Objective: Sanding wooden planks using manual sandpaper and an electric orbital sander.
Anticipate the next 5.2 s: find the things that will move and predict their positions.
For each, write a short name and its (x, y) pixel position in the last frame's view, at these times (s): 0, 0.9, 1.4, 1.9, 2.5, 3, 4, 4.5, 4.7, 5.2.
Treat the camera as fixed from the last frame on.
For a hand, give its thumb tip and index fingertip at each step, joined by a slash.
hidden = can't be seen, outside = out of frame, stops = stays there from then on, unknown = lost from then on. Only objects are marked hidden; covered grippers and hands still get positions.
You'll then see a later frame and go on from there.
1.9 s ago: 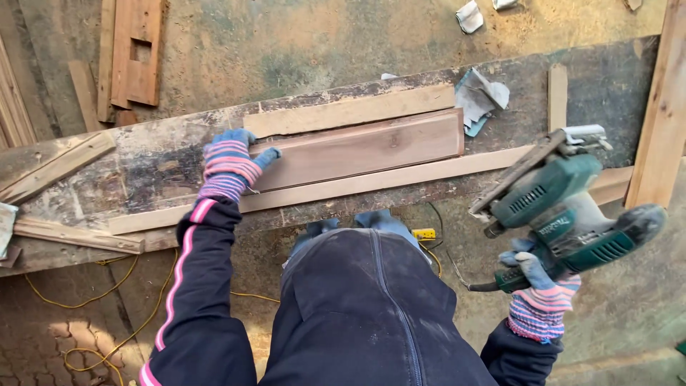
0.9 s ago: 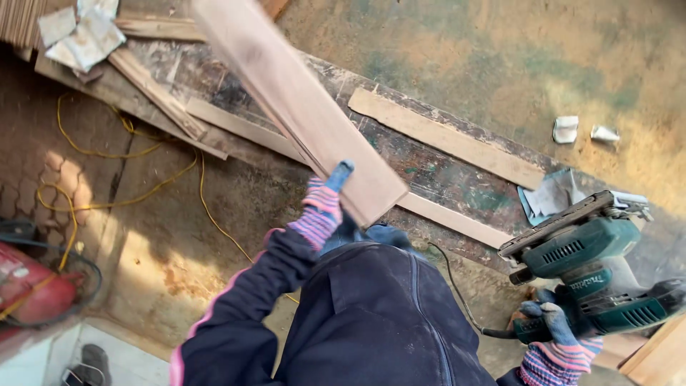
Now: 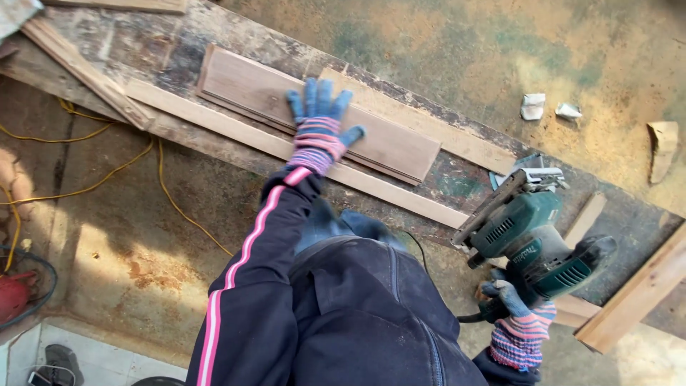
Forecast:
green electric orbital sander: (533, 241) (420, 173) (434, 184) (420, 172) (401, 166) (386, 163) (335, 137) (318, 130) (310, 124) (224, 93)
wide pinkish-brown wooden plank: (318, 115) (384, 140) stops
left hand: (366, 137)/(348, 92) (463, 245)/(472, 200) (445, 163)/(423, 158) (440, 137)/(412, 142) (415, 128)/(394, 135) (394, 123)/(380, 132) (340, 95)/(327, 108) (323, 92)/(306, 104) (318, 80)/(309, 95) (215, 41)/(221, 54)
right hand: (505, 291)/(521, 260) (464, 232)/(487, 218) (435, 216)/(448, 192) (434, 205)/(456, 187) (417, 199)/(439, 181) (398, 192)/(416, 174) (354, 166)/(372, 154) (336, 158)/(350, 145) (335, 154)/(351, 143) (278, 130)/(279, 119)

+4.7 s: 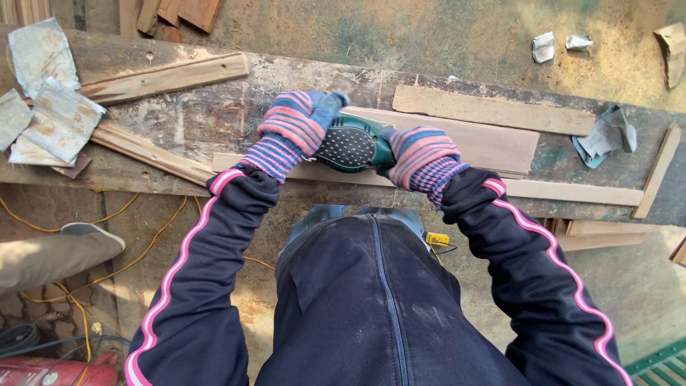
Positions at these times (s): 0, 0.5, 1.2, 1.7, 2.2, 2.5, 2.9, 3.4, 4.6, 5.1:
green electric orbital sander: (345, 145) (256, 137) (536, 158) (534, 171) (510, 173) (495, 174) (483, 172) (449, 158) (322, 125) (471, 136)
left hand: (343, 98)/(329, 114) (232, 83)/(235, 94) (562, 118)/(516, 129) (563, 135)/(513, 141) (529, 136)/(487, 146) (511, 135)/(471, 145) (497, 130)/(460, 143) (456, 108)/(419, 130) (301, 67)/(298, 85) (483, 82)/(451, 104)
right hand: (384, 171)/(395, 155) (324, 161)/(319, 150) (556, 192)/(559, 167) (561, 197)/(556, 169) (533, 198)/(535, 177) (526, 200)/(522, 174) (505, 196)/(512, 172) (472, 184)/(479, 163) (381, 150)/(384, 133) (503, 170)/(519, 151)

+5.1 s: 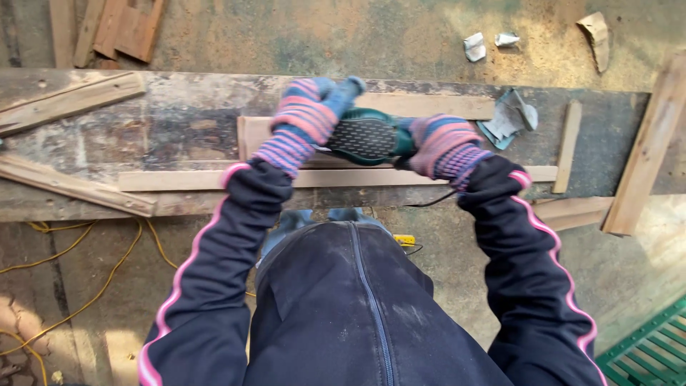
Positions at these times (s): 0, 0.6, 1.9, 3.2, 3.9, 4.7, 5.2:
green electric orbital sander: (362, 136) (474, 163) (394, 161) (328, 136) (323, 133) (307, 135) (443, 202)
left hand: (358, 85)/(343, 107) (488, 136)/(459, 140) (388, 125)/(368, 141) (309, 94)/(297, 117) (304, 88)/(289, 114) (272, 105)/(276, 114) (440, 89)/(428, 82)
right hand: (395, 165)/(411, 146) (491, 192)/(498, 168) (415, 185)/(424, 164) (365, 155)/(370, 137) (363, 154)/(363, 132) (363, 154)/(361, 140) (452, 254)/(462, 226)

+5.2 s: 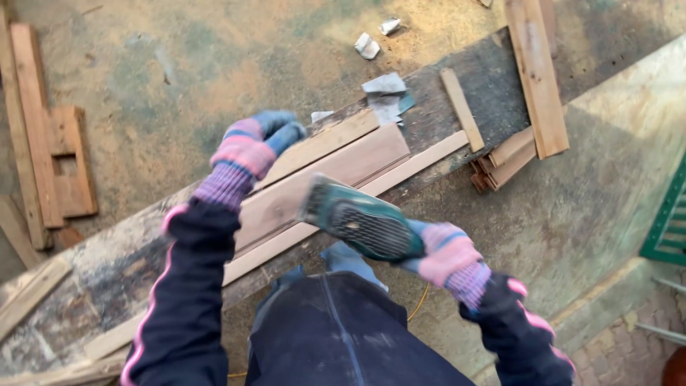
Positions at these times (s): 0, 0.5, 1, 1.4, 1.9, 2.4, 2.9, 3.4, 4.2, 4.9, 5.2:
green electric orbital sander: (362, 222) (390, 279) (409, 318) (407, 268) (421, 294) (444, 279) (455, 248) (414, 189) (378, 185) (371, 185) (365, 190)
crumpled grey-blue sandpaper: (388, 99) (346, 106) (430, 106) (396, 101) (410, 107) (460, 95) (487, 113) stops
left hand: (299, 134)/(294, 128) (329, 93)/(323, 77) (427, 114)/(413, 82) (359, 122)/(350, 104) (387, 123)/(361, 91) (426, 138)/(410, 101) (415, 108)/(402, 107) (424, 149)/(409, 151) (369, 160)/(349, 180) (358, 162)/(343, 177) (349, 167)/(336, 181)

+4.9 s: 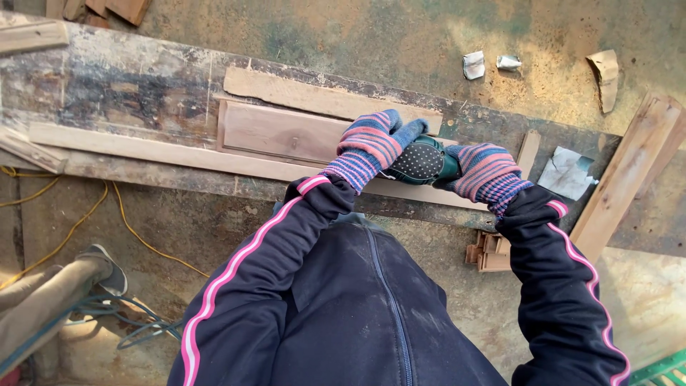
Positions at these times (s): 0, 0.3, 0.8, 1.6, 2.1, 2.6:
green electric orbital sander: (416, 160) (407, 160) (404, 158) (405, 160) (399, 157) (397, 158)
left hand: (424, 126)/(396, 134) (413, 125)/(388, 133) (409, 124)/(383, 132) (408, 126)/(386, 133) (404, 122)/(380, 133) (398, 118)/(375, 130)
right hand: (438, 184)/(446, 165) (427, 184)/(440, 164) (422, 182)/(435, 162) (424, 183)/(437, 161) (418, 189)/(422, 160) (417, 188)/(417, 165)

